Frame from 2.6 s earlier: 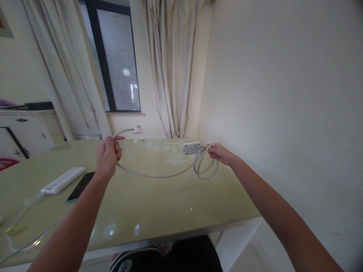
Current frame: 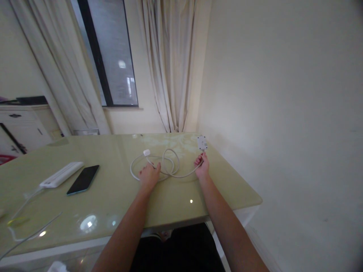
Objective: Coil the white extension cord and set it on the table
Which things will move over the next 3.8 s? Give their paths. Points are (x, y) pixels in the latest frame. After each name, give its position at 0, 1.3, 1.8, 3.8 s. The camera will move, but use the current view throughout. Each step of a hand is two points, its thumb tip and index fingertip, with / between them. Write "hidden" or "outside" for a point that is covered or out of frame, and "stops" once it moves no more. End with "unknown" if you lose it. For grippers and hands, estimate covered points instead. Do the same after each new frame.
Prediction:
white extension cord with socket block: (170, 166) (166, 178) (174, 175) (166, 160)
left hand: (158, 164)/(154, 166) (142, 169)/(139, 168) (139, 169)/(141, 165) (107, 128)/(113, 124)
right hand: (203, 151)/(202, 155) (196, 135)/(194, 137) (208, 128)/(204, 125) (237, 108)/(236, 104)

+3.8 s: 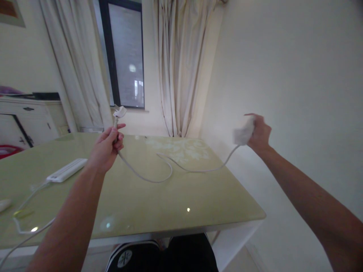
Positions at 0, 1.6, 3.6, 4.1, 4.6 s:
white extension cord with socket block: (172, 165) (176, 162) (183, 171) (184, 160) (183, 172)
right hand: (244, 119)/(243, 115) (238, 128)/(239, 130) (183, 159)/(184, 169) unknown

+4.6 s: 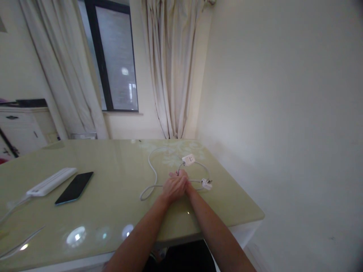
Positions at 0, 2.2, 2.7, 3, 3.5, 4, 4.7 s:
left hand: (187, 181)/(185, 183) (179, 180)/(182, 180) unknown

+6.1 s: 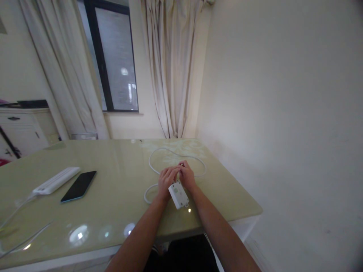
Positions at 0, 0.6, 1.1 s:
left hand: (177, 173)/(181, 170) (173, 166)/(173, 166) (169, 162)/(167, 166)

